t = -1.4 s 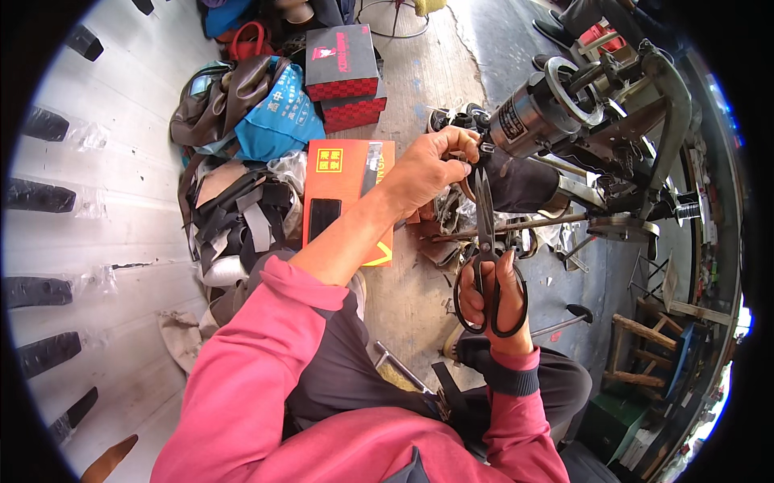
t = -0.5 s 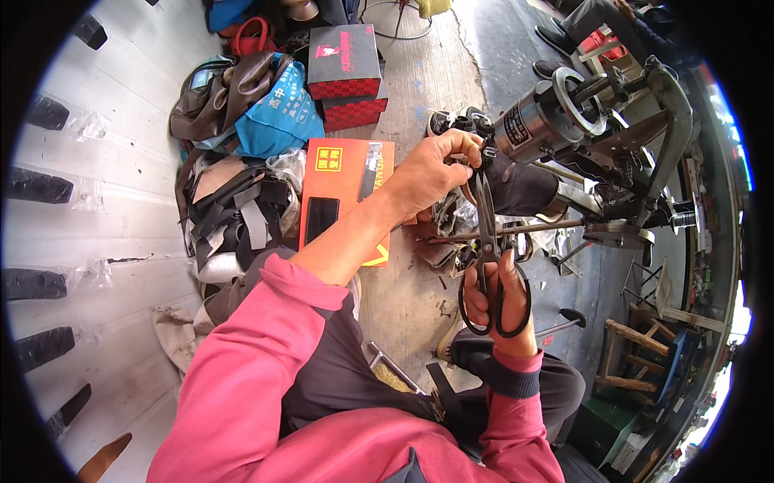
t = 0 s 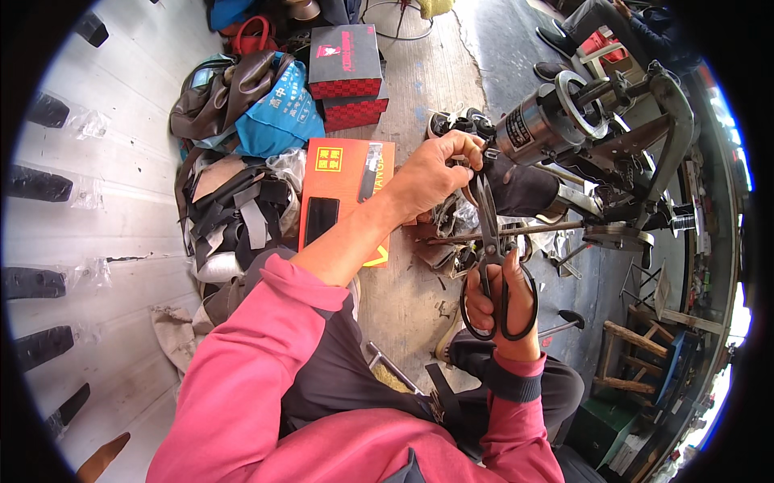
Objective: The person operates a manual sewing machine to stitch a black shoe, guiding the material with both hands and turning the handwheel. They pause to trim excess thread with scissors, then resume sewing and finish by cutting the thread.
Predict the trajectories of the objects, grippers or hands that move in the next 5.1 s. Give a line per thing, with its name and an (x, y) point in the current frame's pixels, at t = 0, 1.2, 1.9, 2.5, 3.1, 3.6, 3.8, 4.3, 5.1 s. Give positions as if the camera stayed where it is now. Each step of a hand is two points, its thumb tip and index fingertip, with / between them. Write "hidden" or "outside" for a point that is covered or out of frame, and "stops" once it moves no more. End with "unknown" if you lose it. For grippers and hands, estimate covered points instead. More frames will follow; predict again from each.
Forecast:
large black-handled scissors: (493, 252) (498, 252) (497, 246) (494, 243) (485, 243) (487, 240) (486, 238) (483, 252) (478, 241)
right hand: (521, 247)/(474, 290) (526, 246)/(478, 286) (522, 245)/(477, 283) (515, 244)/(477, 277) (509, 244)/(464, 270) (514, 232)/(468, 270) (513, 229)/(465, 267) (515, 249)/(459, 275) (508, 240)/(450, 267)

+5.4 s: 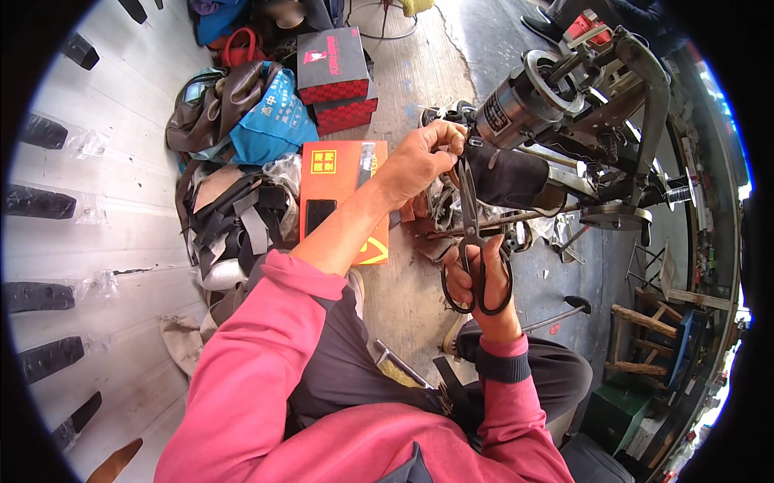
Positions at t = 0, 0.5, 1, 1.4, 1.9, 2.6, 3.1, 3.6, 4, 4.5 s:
large black-handled scissors: (472, 234) (469, 230) (481, 232) (476, 292) (488, 246) hidden hidden hidden hidden hidden
black shoe: (509, 178) (509, 178) (511, 177) (494, 177) (481, 185) (389, 148) (455, 92) (509, 51) stops
left hand: (455, 159)/(461, 152) (455, 161)/(463, 151) (458, 160)/(461, 151) (458, 162)/(463, 133) (472, 192)/(461, 139) (365, 176)/(351, 137) (386, 101)/(362, 80) (387, 171)/(382, 156) (282, 215)/(290, 218) (366, 232)/(366, 239)
right hand: (500, 232)/(446, 262) (498, 229)/(444, 256) (506, 233)/(457, 254) (458, 291)/(457, 300) (485, 256)/(498, 253) (490, 277)/(496, 265) (485, 330)/(497, 305) (488, 346)/(499, 321) (478, 346)/(492, 327) (501, 357)/(514, 337)

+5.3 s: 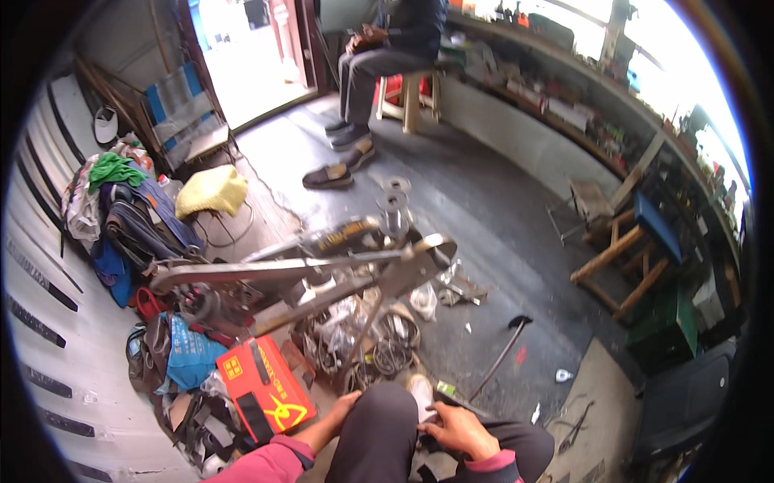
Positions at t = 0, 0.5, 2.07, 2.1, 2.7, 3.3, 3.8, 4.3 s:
adjustable wrench: hidden hidden (486, 288) (486, 289) (489, 276) (523, 387) (481, 394) (481, 398)
flat metal plate tool: (455, 281) (455, 281) (455, 281) (453, 277) (462, 275) (482, 368) (459, 368) (453, 371)
left hand: (361, 393)/(367, 399) (354, 396)/(364, 400) (478, 299)/(481, 281) (477, 298)/(480, 279) (480, 283)/(483, 278) (505, 393)/(512, 386) (472, 398)/(480, 392) (473, 402)/(482, 392)
right hand: (421, 427)/(431, 410) (457, 436)/(469, 420) (544, 437)/(547, 420) (545, 436)/(548, 420) (543, 438)/(546, 421) (546, 415)/(554, 397) (523, 424)/(528, 408) (516, 409)/(520, 400)

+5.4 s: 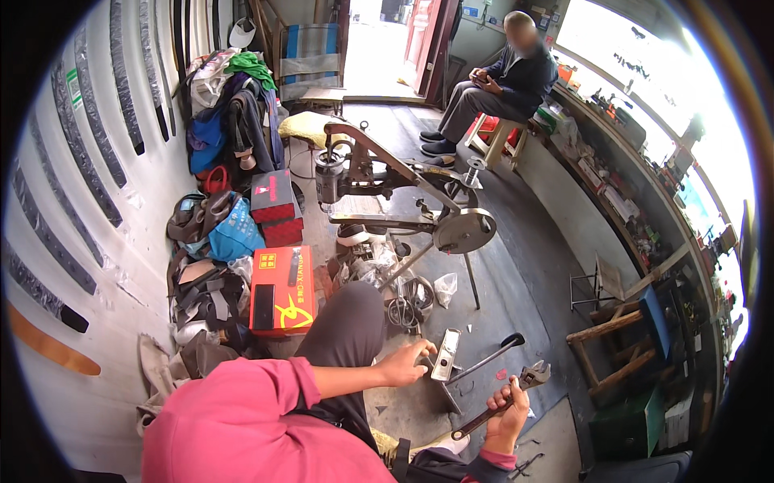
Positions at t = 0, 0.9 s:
adjustable wrench: (503, 401) (496, 416)
left hand: (426, 371)/(434, 354) (274, 356)/(274, 339)

